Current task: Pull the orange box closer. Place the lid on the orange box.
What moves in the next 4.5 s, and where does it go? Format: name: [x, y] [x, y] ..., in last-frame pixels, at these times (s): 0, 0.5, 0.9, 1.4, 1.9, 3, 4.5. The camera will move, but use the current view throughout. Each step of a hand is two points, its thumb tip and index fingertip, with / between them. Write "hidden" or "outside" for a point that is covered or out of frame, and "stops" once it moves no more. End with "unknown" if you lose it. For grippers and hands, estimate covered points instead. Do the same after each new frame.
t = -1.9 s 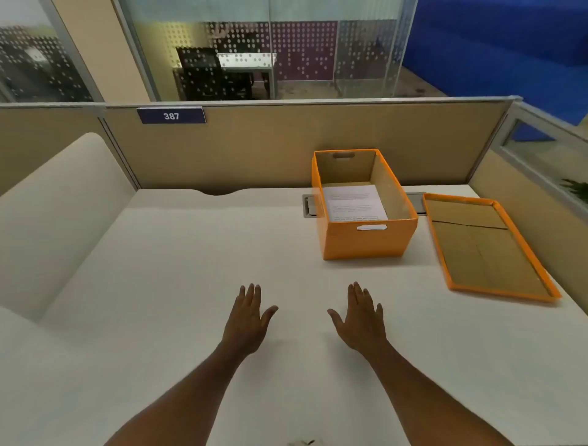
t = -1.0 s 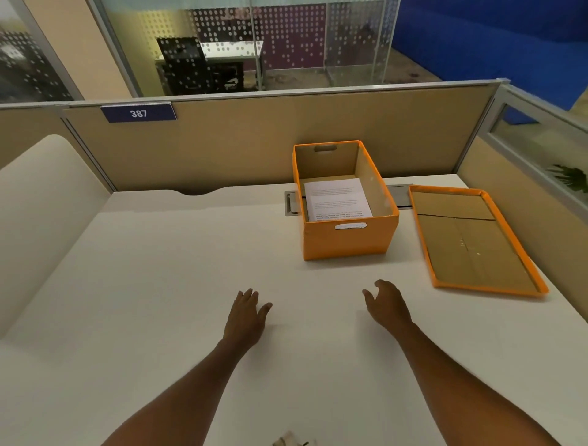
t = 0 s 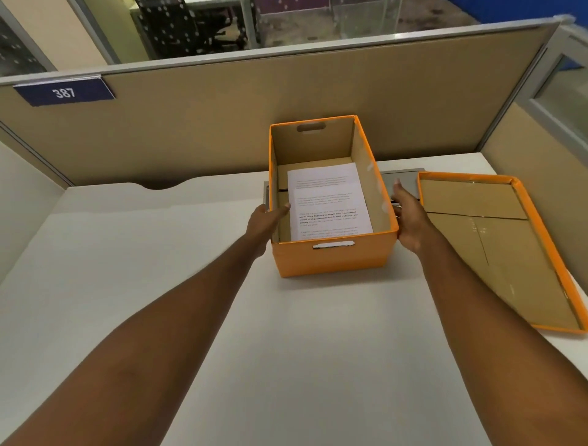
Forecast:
orange cardboard box: [329, 200] [326, 207] [294, 253] [246, 340] [242, 358] [224, 345] [224, 345]
orange box lid: [496, 246] [496, 246] [496, 246] [496, 246] [496, 246] [496, 246] [478, 263]
left hand: [289, 204]/[271, 207] [274, 223]/[278, 216] [224, 284]/[232, 274] [138, 409]/[158, 386] [139, 432]/[158, 404] [439, 346]/[423, 341] [424, 305]/[427, 299]
right hand: [389, 182]/[374, 194] [384, 215]/[379, 202] [362, 279]/[359, 257] [313, 401]/[318, 363] [309, 434]/[310, 393] [454, 331]/[458, 325] [565, 327]/[566, 321]

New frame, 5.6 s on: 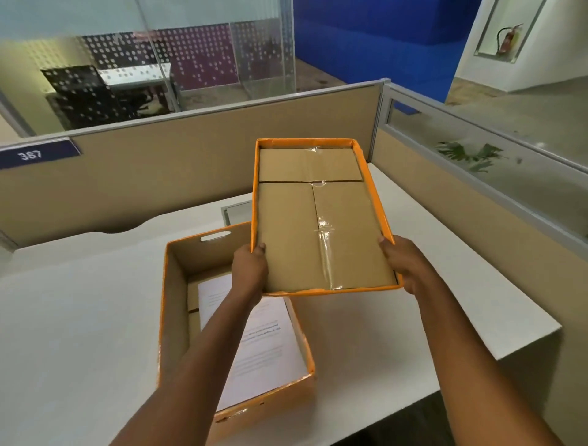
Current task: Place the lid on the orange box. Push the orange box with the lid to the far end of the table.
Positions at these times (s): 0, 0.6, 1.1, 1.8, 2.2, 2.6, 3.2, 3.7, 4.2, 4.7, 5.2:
orange box lid: [322, 217] [274, 150] [211, 159] [244, 262] [232, 284] [227, 291] [227, 300] [230, 304] stops
left hand: [257, 242]/[263, 250] [313, 169]/[281, 174] [237, 189]/[232, 186] [181, 281]/[173, 280] [164, 307]/[157, 305] [152, 313]/[152, 313] [168, 326]/[157, 321] [182, 344]/[156, 331] [187, 350]/[162, 337] [189, 355]/[170, 364] [170, 362]/[168, 384]
right hand: [379, 234]/[374, 238] [305, 216]/[320, 190] [232, 247]/[260, 196] [300, 259]/[312, 257] [282, 278]/[297, 272] [268, 281]/[289, 277] [267, 294]/[290, 288] [271, 301]/[294, 295] [275, 306]/[294, 307] [278, 311]/[295, 312] [281, 314]/[299, 296]

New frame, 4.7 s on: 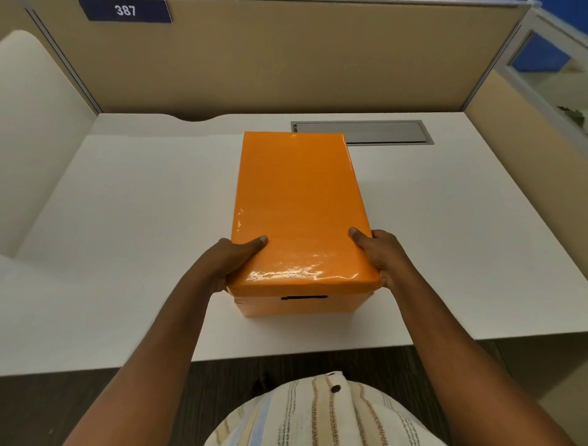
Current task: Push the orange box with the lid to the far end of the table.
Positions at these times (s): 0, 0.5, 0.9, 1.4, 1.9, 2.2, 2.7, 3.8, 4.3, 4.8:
orange cardboard box: [301, 304] [301, 304] [301, 304] [301, 304] [301, 304] [301, 304] [301, 304] [308, 297] [273, 276] [135, 201]
orange box lid: [300, 210] [301, 212] [301, 213] [301, 214] [299, 217] [300, 216] [302, 212] [305, 207] [275, 190] [143, 124]
left hand: [266, 238]/[240, 243] [251, 238]/[237, 258] [245, 238]/[233, 232] [254, 194]/[234, 186] [257, 163]/[241, 153] [257, 158]/[244, 149] [260, 158]/[246, 153] [241, 219]/[248, 216] [206, 202]/[211, 196] [75, 136]/[82, 125]
right hand: [352, 225]/[361, 233] [353, 229]/[369, 219] [355, 230]/[367, 216] [340, 196]/[356, 175] [333, 161]/[346, 145] [328, 155]/[342, 141] [330, 151]/[344, 140] [373, 221]/[359, 210] [338, 210]/[331, 197] [205, 141]/[208, 130]

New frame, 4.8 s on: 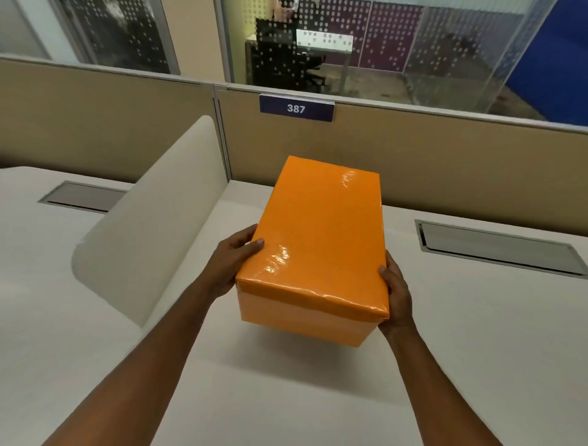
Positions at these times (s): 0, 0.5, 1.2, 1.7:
orange cardboard box: [305, 324] [238, 264] [228, 264] [227, 262]
orange box lid: [322, 235] [249, 190] [242, 194] [241, 191]
left hand: [260, 239]/[262, 224] [193, 192]/[197, 185] [189, 199]/[187, 192] [186, 196]/[186, 202]
right hand: [384, 265]/[380, 247] [294, 209]/[301, 200] [280, 214]/[288, 206] [277, 214]/[288, 207]

